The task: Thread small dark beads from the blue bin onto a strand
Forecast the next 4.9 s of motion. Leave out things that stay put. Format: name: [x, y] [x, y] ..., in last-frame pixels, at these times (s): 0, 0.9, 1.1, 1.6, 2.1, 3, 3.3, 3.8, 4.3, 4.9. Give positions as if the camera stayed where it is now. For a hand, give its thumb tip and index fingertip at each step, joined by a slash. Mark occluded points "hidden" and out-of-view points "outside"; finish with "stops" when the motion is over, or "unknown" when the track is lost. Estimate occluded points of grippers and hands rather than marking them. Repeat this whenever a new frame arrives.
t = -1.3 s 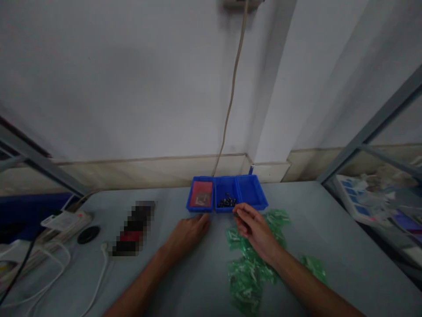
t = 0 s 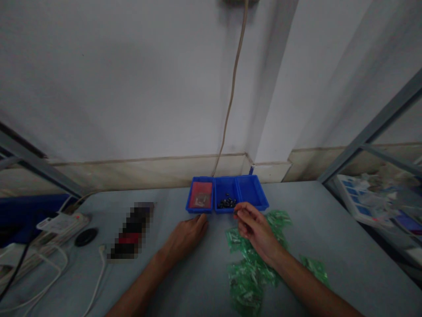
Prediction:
left hand: [205, 224]/[205, 226] [206, 224]/[206, 226] [206, 224]/[207, 225] [206, 225]/[207, 225] [208, 226]/[207, 226] [208, 229]/[206, 227] [210, 231]/[212, 225] [210, 231]/[211, 228] [210, 229]/[209, 229] [209, 226]/[208, 227]
right hand: [239, 212]/[237, 211] [233, 217]/[234, 213] [234, 215]/[234, 214] [238, 213]/[235, 211] [235, 214]/[235, 214] [225, 229]/[221, 231] [221, 241]/[217, 239] [220, 247]/[212, 238] [220, 245]/[211, 237] [226, 233]/[219, 231]

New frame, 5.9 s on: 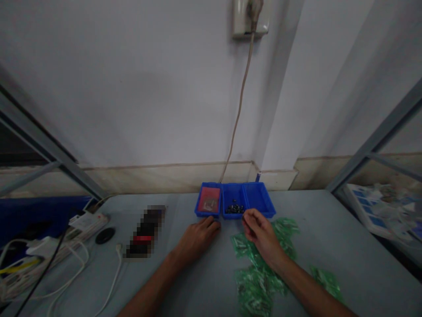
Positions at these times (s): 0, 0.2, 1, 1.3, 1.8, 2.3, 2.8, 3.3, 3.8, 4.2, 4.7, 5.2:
right hand: [246, 214]/[245, 220] [243, 219]/[244, 219] [245, 214]/[246, 221] [242, 220]/[244, 221] [244, 216]/[241, 217] [241, 219]/[239, 218] [244, 216]/[240, 216] [240, 221]/[239, 218] [245, 214]/[241, 216] [239, 222]/[241, 219] [245, 215]/[241, 215] [238, 225]/[238, 220]

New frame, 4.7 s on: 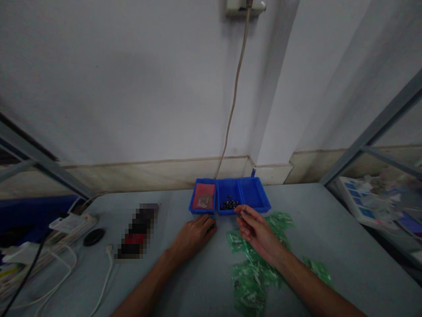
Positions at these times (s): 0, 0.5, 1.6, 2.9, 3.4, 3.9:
right hand: [241, 213]/[236, 212] [233, 222]/[233, 217] [235, 218]/[236, 215] stops

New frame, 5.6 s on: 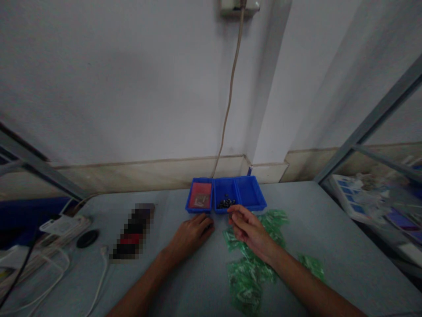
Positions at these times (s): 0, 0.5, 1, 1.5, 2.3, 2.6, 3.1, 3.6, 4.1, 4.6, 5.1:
right hand: [232, 216]/[229, 212] [231, 217]/[227, 214] [229, 222]/[229, 218] [236, 211]/[237, 224] [236, 211]/[234, 218] [229, 220]/[231, 217] [234, 214]/[232, 215] [231, 221]/[230, 217] [234, 213]/[232, 215] [232, 217]/[232, 211] [235, 211]/[234, 212]

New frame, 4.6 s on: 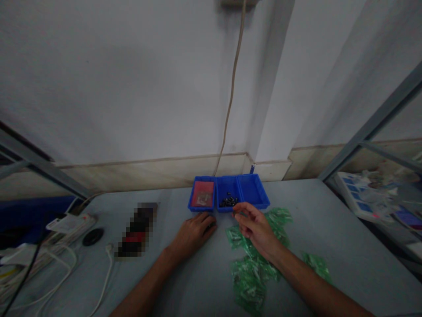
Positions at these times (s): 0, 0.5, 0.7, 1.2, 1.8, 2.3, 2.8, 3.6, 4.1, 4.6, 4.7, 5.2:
left hand: [215, 226]/[215, 225] [215, 226]/[215, 225] [215, 226]/[215, 225] [215, 226]/[215, 225] [215, 226]/[215, 226] [215, 226]/[214, 225] [215, 230]/[214, 225] [214, 228]/[214, 226] [206, 232]/[207, 226] [205, 234]/[207, 228] [204, 233]/[207, 228] [202, 233]/[203, 231]
right hand: [235, 215]/[235, 210] [238, 209]/[236, 210] [242, 209]/[239, 208] [230, 221]/[231, 216] [239, 210]/[236, 210] [231, 223]/[231, 217] [241, 210]/[238, 209] [238, 211]/[236, 211] stops

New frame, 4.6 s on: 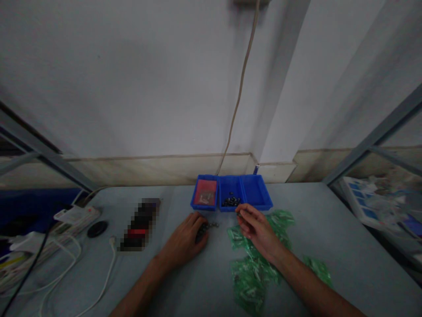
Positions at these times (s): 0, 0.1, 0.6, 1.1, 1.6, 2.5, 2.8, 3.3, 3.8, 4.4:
left hand: [207, 233]/[209, 227] [206, 232]/[209, 226] [204, 231]/[204, 229] [204, 234]/[201, 231] [198, 237]/[197, 232] [198, 235]/[195, 233] [199, 235]/[197, 234] [199, 237]/[198, 235] stops

